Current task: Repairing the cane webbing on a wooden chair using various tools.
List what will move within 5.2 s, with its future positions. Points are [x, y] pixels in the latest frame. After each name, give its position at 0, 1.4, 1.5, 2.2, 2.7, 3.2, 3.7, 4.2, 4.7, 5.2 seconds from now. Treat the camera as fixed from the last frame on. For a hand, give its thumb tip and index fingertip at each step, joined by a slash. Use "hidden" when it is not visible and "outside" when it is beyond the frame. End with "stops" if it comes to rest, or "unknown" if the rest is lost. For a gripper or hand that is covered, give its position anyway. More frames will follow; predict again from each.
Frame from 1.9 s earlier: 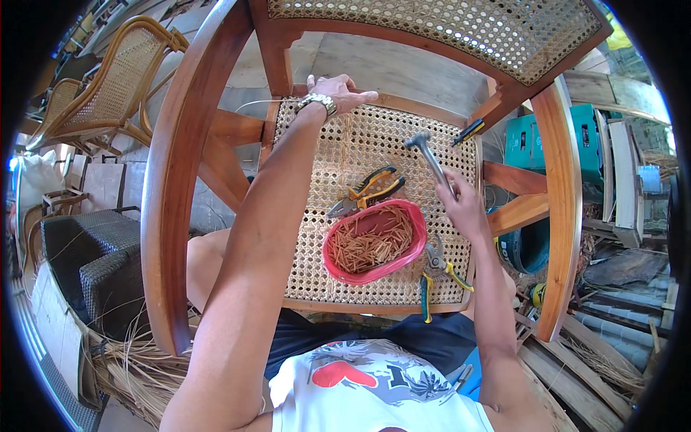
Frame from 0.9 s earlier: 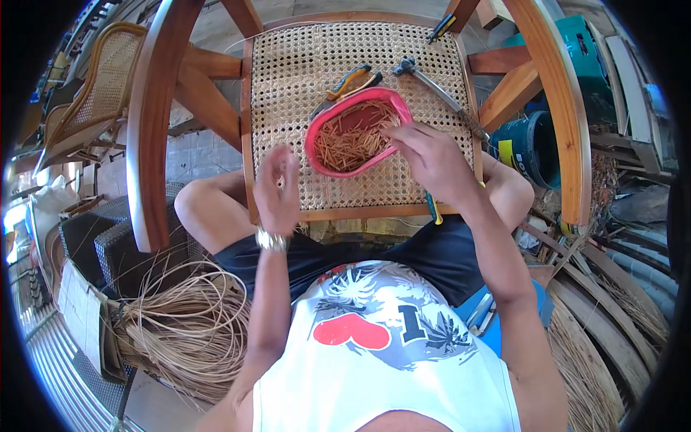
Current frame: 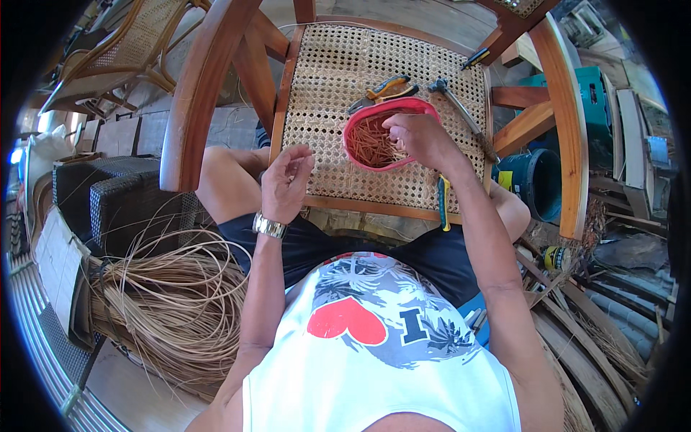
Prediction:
small rattan peg: [389, 134] [397, 134] [396, 134] [401, 140] [418, 147] [346, 180] [348, 185] [363, 190] [363, 180] [380, 198]
left hand: [310, 160]/[306, 149] [398, 157]/[397, 128] [397, 157]/[396, 128] [397, 158]/[403, 137] [334, 103]/[329, 100] [338, 192]/[334, 181] [336, 189]/[339, 181] [359, 203]/[361, 175] [370, 199]/[369, 168] [384, 219]/[387, 192]
right hand: [392, 130]/[388, 130] [399, 139]/[394, 123] [398, 140]/[393, 124] [396, 141]/[394, 121] [418, 154]/[410, 141] [358, 192]/[352, 183] [355, 193]/[358, 191] [366, 200]/[364, 183] [366, 179]/[370, 175] [386, 195]/[381, 196]

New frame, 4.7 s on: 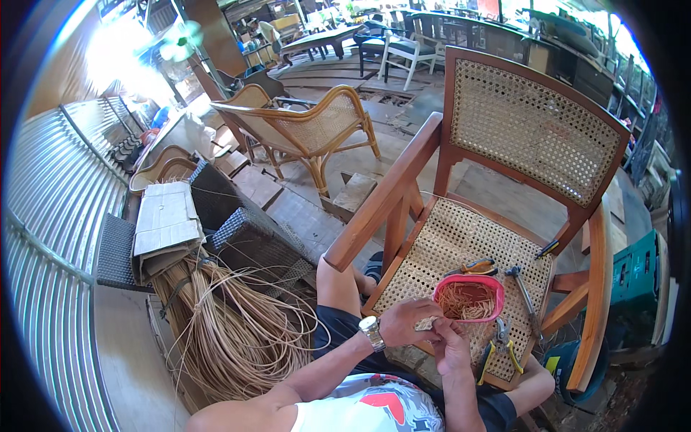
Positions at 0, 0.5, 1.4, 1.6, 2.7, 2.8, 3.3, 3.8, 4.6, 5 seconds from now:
small rattan peg: [435, 324] [441, 338] [449, 334] [452, 329] [469, 296] [477, 278] [497, 228] [487, 218] stops
left hand: [434, 338]/[442, 317] [437, 353]/[448, 335] [441, 337]/[444, 332] [436, 333]/[442, 331] [465, 297]/[465, 296] [472, 280]/[473, 280] [473, 215]/[474, 208] [478, 209]/[479, 206] [483, 210]/[483, 206] [476, 210]/[476, 208]
right hand: [437, 324]/[441, 322] [446, 338]/[443, 338] [450, 334]/[446, 339] [449, 331]/[444, 338] [472, 300]/[473, 298] [479, 282]/[480, 281] [498, 230]/[498, 231] [490, 221]/[490, 219] stops

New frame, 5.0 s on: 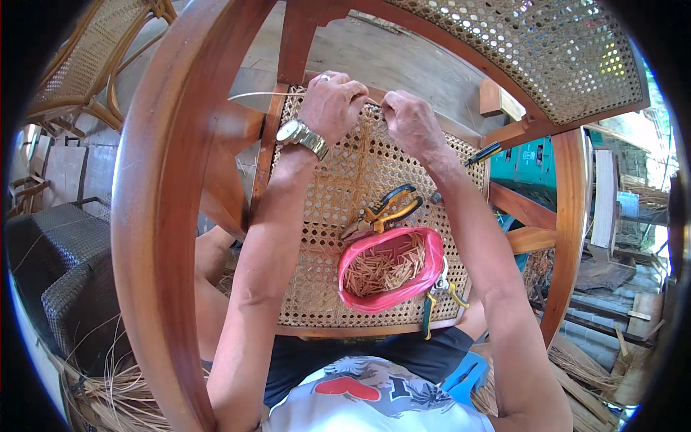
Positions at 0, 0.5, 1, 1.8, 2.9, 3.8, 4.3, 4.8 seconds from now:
small metal hammer: [455, 221] [455, 221] [455, 221] [453, 181] [425, 137] [417, 139] [416, 140] [432, 150]
left hand: [367, 95]/[365, 91] [366, 99]/[363, 96] [369, 101]/[366, 96] [364, 102]/[364, 99] [363, 103]/[362, 101] [362, 103]/[363, 99] [363, 101]/[366, 94] [370, 112]/[377, 107]
right hand: [386, 109]/[388, 106] [389, 109]/[390, 106] [389, 109]/[386, 104] [452, 191]/[458, 190] [423, 148]/[427, 123] [418, 147]/[418, 121] [416, 149]/[415, 126] [432, 163]/[435, 143]

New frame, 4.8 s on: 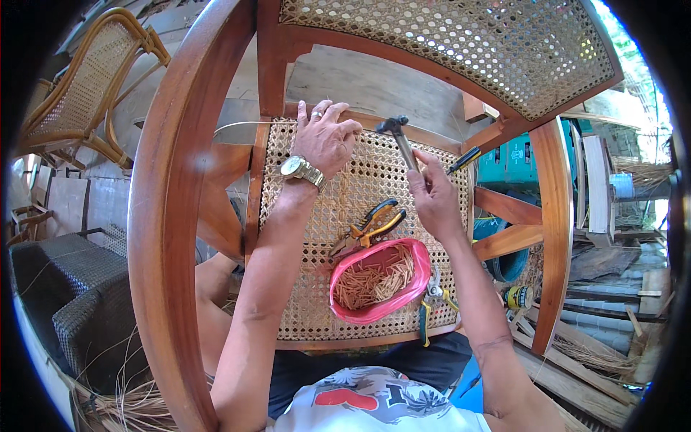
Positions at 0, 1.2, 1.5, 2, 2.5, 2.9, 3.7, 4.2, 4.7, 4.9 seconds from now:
small metal hammer: [411, 163] [432, 227] stops
long thin cane strand: [276, 123] [291, 116] stops
small rattan peg: hidden hidden hidden hidden [380, 257] [383, 268] [401, 270] [405, 273] [402, 292] [408, 305]
left hand: [349, 134]/[355, 129] [354, 140]/[349, 116] [309, 195]/[313, 170] [312, 312]/[309, 294] [330, 312]/[327, 294] [380, 277]/[374, 269] [358, 271]/[351, 269] [403, 291]/[406, 259] [407, 308]/[408, 276] [409, 322]/[413, 286]
right hand: [411, 175]/[413, 156] [452, 243]/[455, 224] [398, 288]/[395, 266] [375, 262]/[370, 245] [386, 266]/[377, 254] [391, 266]/[388, 255] [401, 275]/[401, 247] [408, 277]/[411, 248] [423, 272]/[413, 261] [420, 299]/[407, 300]

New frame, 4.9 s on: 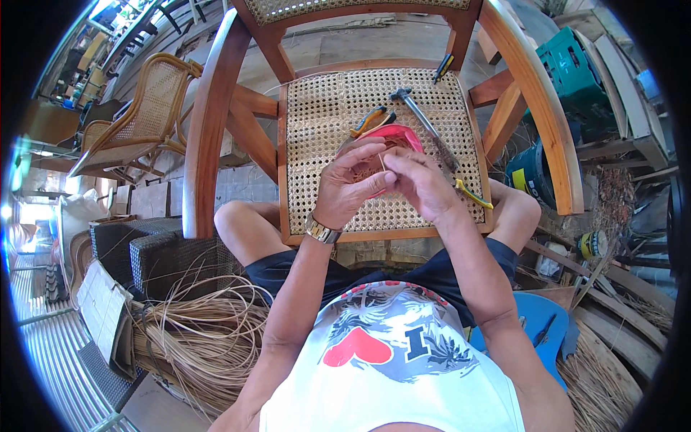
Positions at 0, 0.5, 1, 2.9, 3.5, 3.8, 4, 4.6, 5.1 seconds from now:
small rattan peg: [382, 162] [370, 176] [366, 179] hidden hidden hidden hidden hidden hidden
left hand: [388, 178]/[381, 144] [378, 193]/[374, 154] [370, 194]/[366, 160] [370, 169]/[366, 167] [358, 162]/[358, 159] [350, 157]/[348, 149] [334, 166]/[332, 153] [337, 168]/[334, 154] [345, 159]/[351, 157]
right hand: [392, 154]/[382, 159] [374, 172]/[373, 174] [370, 176]/[364, 180] [420, 161]/[422, 161] [397, 168]/[395, 161] [385, 168]/[384, 161] [371, 168]/[365, 157] [378, 158]/[371, 152] [376, 160]/[375, 153]

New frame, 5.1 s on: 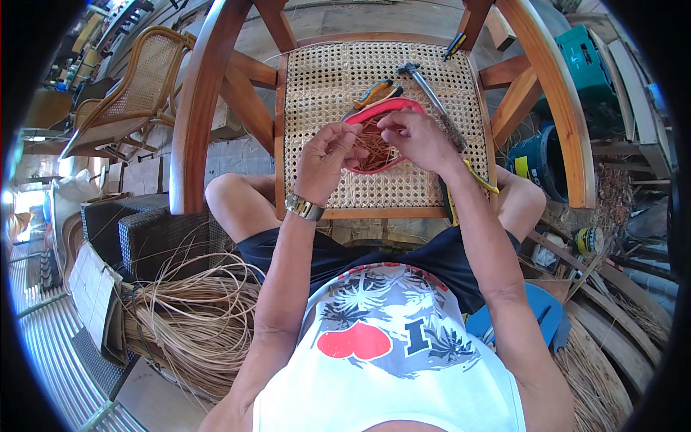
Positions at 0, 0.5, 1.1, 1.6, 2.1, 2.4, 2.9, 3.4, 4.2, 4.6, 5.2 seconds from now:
small rattan peg: [379, 132] [374, 142] [370, 156] [368, 153] [356, 91] [356, 66] [358, 58] [363, 44] [354, 47] stops
left hand: [348, 131]/[354, 129] [371, 150]/[371, 128] [373, 171]/[373, 144] [363, 159]/[364, 150] [352, 95]/[353, 89] [351, 67]/[353, 65] [354, 60]/[357, 58] [331, 45]/[331, 42] [339, 33]/[337, 31] [336, 37]/[334, 36] [335, 44]/[332, 43]
right hand: [381, 133]/[380, 126] [376, 150]/[371, 151] [376, 157]/[373, 158] [367, 157]/[366, 159] [359, 94]/[358, 97] [358, 59]/[358, 66] [360, 55]/[359, 57] [365, 41]/[365, 41] [358, 45]/[357, 45] stops

